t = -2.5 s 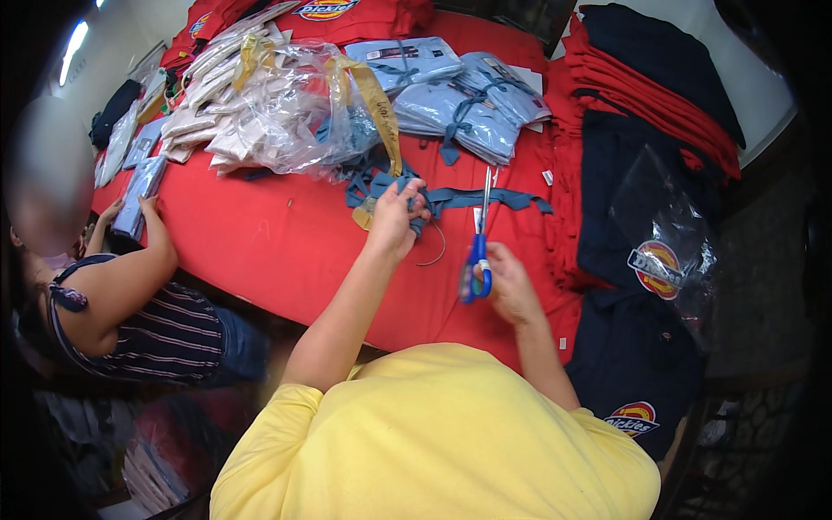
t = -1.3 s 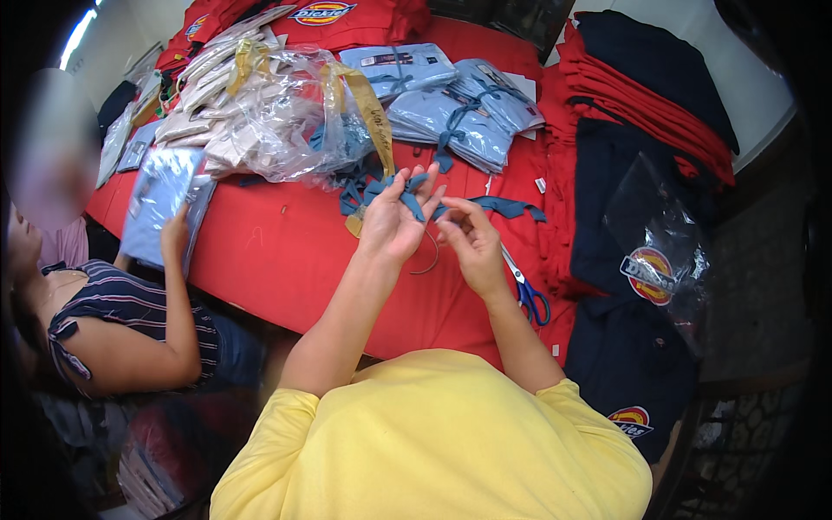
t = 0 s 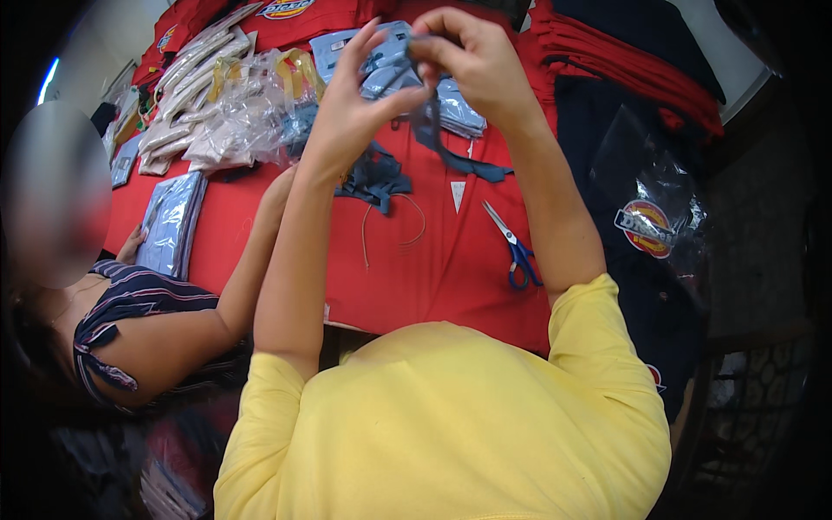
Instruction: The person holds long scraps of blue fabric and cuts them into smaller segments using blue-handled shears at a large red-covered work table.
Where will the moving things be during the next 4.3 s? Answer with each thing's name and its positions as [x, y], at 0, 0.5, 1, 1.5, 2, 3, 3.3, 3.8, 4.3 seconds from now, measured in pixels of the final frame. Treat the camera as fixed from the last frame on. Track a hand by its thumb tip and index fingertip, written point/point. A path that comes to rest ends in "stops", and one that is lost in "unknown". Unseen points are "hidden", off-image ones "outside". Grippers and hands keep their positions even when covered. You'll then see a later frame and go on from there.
long tangled blue fabric strip: [373, 175] [384, 134] [364, 145] [309, 132] [332, 183] [356, 165] [356, 176] [331, 171] [334, 164]
bunch of cut blue fabric strips: [449, 156] [426, 203] [426, 203] [426, 203] [425, 212] [399, 59] [379, 66] outside [408, 51]
clear plastic bag with yellow tape: [264, 110] [264, 110] [251, 148] [214, 136] [221, 136] stops
left hand: [412, 69]/[394, 42] [403, 93]/[412, 92] [370, 146]/[368, 108] [263, 118]/[271, 93] [425, 197]/[419, 194] outside outside [365, 27]/[394, 23] [326, 78]/[334, 86]

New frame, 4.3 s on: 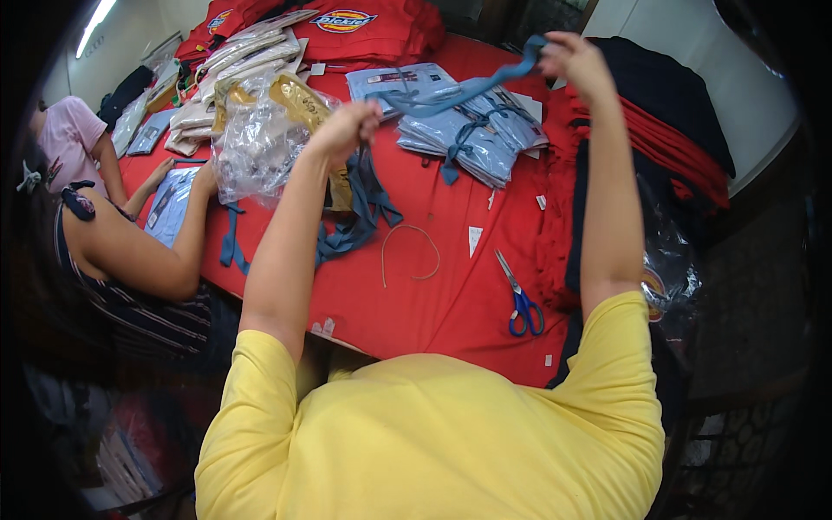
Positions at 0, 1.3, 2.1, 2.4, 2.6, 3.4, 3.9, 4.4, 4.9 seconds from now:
blue-handled shears: [519, 294] [519, 294] [519, 294] [519, 294] [518, 295] [421, 270] [438, 272] [521, 286] [522, 290]
long tangled blue fabric strip: [365, 188] [388, 174] [391, 209] [384, 202] [388, 207] [393, 201] [390, 201] [385, 205] [384, 205]
bunch of cut blue fabric strips: [455, 96] [408, 94] [432, 203] [427, 206] [432, 207] [434, 203] [437, 203] [434, 201] [425, 201]
left hand: [374, 104]/[380, 114] outside/[404, 1] [398, 180]/[392, 181] [394, 228]/[404, 235] [394, 237]/[405, 243] [397, 237]/[385, 241] [403, 229]/[403, 238] [333, 211]/[346, 221] [373, 210]/[379, 211]
right hand: [544, 46]/[544, 38] [408, 77]/[389, 82] [444, 180]/[438, 169] [506, 271]/[507, 254] [524, 324]/[527, 302] [428, 292]/[415, 280] [443, 296]/[431, 279] [531, 300]/[534, 293] [416, 221]/[418, 219]

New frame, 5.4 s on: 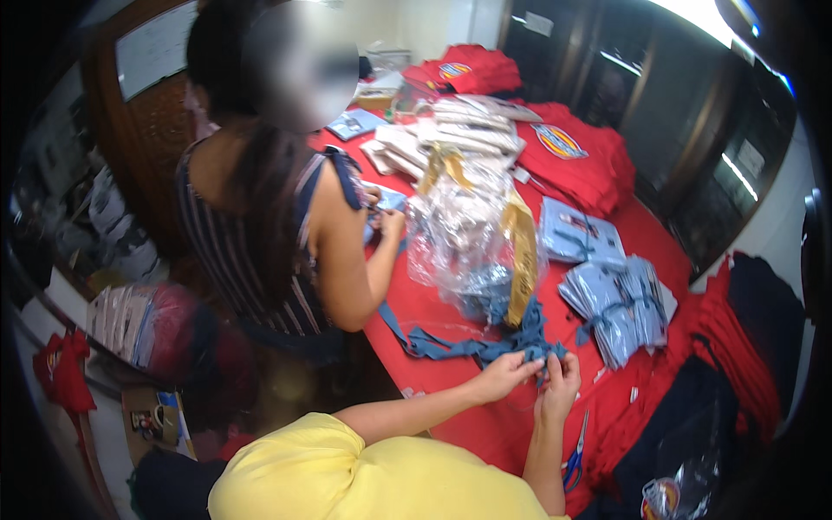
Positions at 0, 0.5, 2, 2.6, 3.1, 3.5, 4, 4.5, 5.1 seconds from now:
blue-handled shears: [576, 458] hidden hidden [556, 427] [566, 421] [554, 414] [586, 422] stops
long tangled blue fabric strip: [510, 346] [507, 360] [497, 355] [539, 331] [532, 333] [529, 334] [509, 354] stops
bunch of cut blue fabric strips: hidden hidden hidden [580, 360] [562, 359] [554, 362] hidden hidden hidden
left hand: [541, 363]/[543, 369] [531, 324]/[520, 329] [523, 317]/[520, 318] [582, 367]/[575, 372] [571, 365]/[563, 368] [559, 371]/[550, 376] [561, 384]/[548, 386] [545, 395]/[541, 392] [534, 389]/[530, 388]
right hand: [550, 358]/[555, 360] [565, 455]/[580, 442] [530, 386]/[514, 398] [553, 447]/[552, 421] [574, 445]/[558, 423] [557, 435]/[549, 415] [586, 431]/[592, 428] [560, 384]/[552, 380] [529, 374]/[535, 361]

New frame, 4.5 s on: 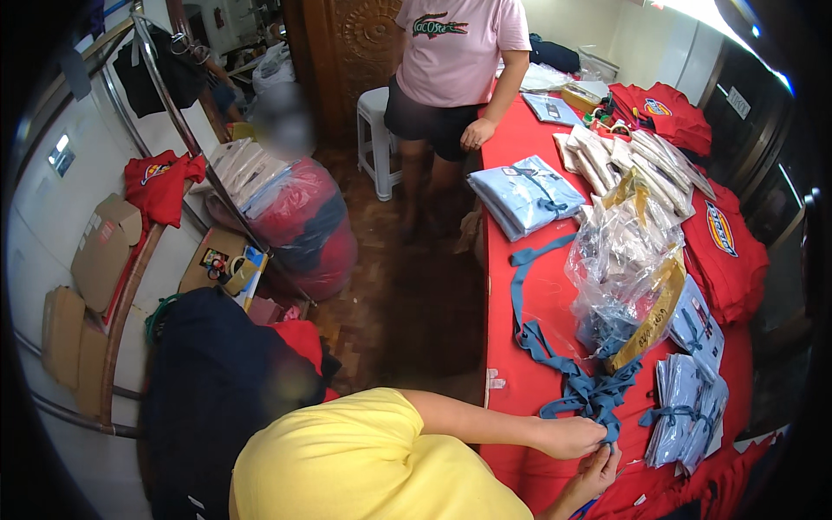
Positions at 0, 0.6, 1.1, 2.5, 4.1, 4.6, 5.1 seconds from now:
long tangled blue fabric strip: [593, 395] [594, 390] [523, 273] [647, 352] [631, 379] [639, 386] [597, 396]
bunch of cut blue fabric strips: hidden hidden hidden [754, 335] [706, 506] [723, 441] [628, 486]
left hand: [595, 449]/[593, 444] [588, 438]/[584, 436] [608, 333]/[610, 350] [736, 345]/[739, 340] [600, 447]/[650, 419] [598, 465]/[603, 469] [532, 470]/[516, 469]
right hand: [608, 448]/[604, 442] [599, 421]/[609, 414] [609, 339]/[609, 339] [730, 368]/[734, 341] unknown

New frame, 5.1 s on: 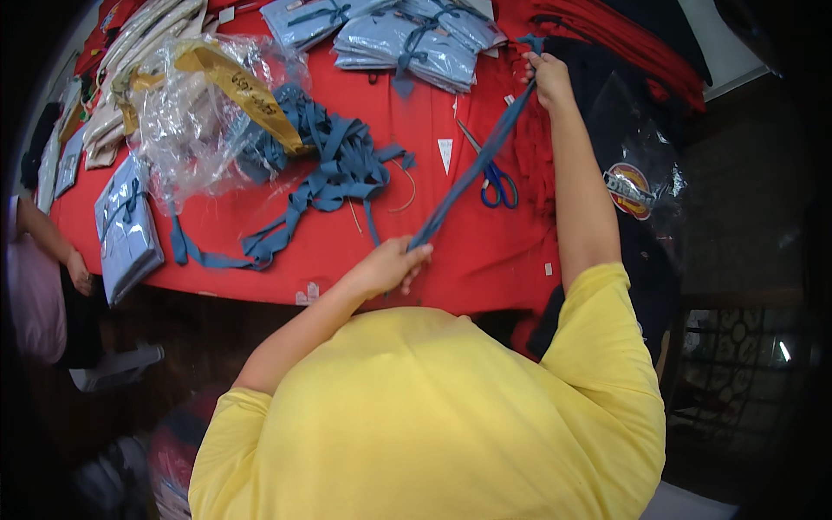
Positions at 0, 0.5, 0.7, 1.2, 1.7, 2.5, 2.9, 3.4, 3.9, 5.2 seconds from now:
blue-handled shears: [490, 169] [490, 169] [490, 169] [490, 169] [480, 166] [485, 179] [502, 268] [420, 264] [478, 253] [521, 238]
long tangled blue fabric strip: [345, 159] [339, 165] [334, 164] [332, 170] [335, 166] [333, 168] [335, 167] [332, 167] [329, 170] [278, 133]
bunch of cut blue fabric strips: [481, 159] [473, 151] [465, 159] [470, 166] [459, 170] stops
clear plastic bag with yellow tape: [212, 114] [212, 114] [212, 114] [212, 114] [212, 114] [212, 114] [212, 114] [212, 114] [212, 114] [183, 85]
left hand: [426, 246]/[423, 261] [411, 245]/[403, 248] [381, 255]/[377, 243] [365, 254]/[361, 248] [360, 240]/[357, 237] [359, 243]/[359, 244] [372, 232]/[372, 232] [376, 228]/[375, 229] [349, 241]/[347, 240] [255, 132]/[245, 119]
right hand: [521, 53]/[520, 57] [435, 226]/[422, 219] [438, 220]/[430, 216] [486, 188]/[473, 164] [495, 186]/[501, 176] [495, 207]/[505, 188] [508, 288]/[495, 266] [434, 289]/[421, 273] [494, 276]/[490, 253] unknown

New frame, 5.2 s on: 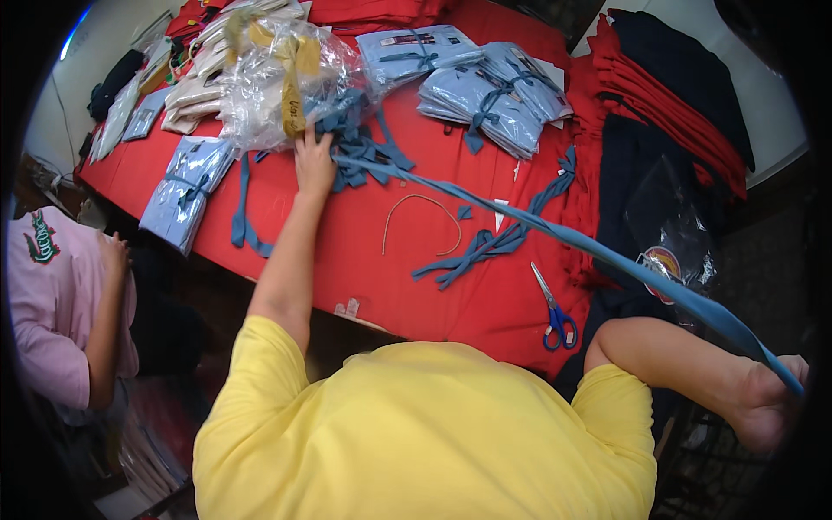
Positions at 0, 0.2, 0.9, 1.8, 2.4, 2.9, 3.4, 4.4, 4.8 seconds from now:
blue-handled shears: [554, 308] [554, 308] [554, 308] [554, 308] [554, 308] [554, 308] [551, 309] [457, 313] [451, 309]
long tangled blue fabric strip: [360, 156] [361, 127] [310, 130] [346, 162] [338, 169] [344, 165] [340, 175] stops
single cut blue fabric strip: [585, 243] [619, 141] [647, 107] [489, 233] [470, 210] [485, 208] stops
clear plastic bag with yellow tape: [286, 84] [300, 69] [314, 86] stops
left hand: [339, 148]/[334, 133] [359, 117]/[347, 103] [189, 3]/outside [366, 304]/[355, 284] [390, 282]/[386, 281] [409, 293]/[406, 276] [410, 290]/[403, 276] [407, 263]/[409, 269] [416, 277]/[416, 284]

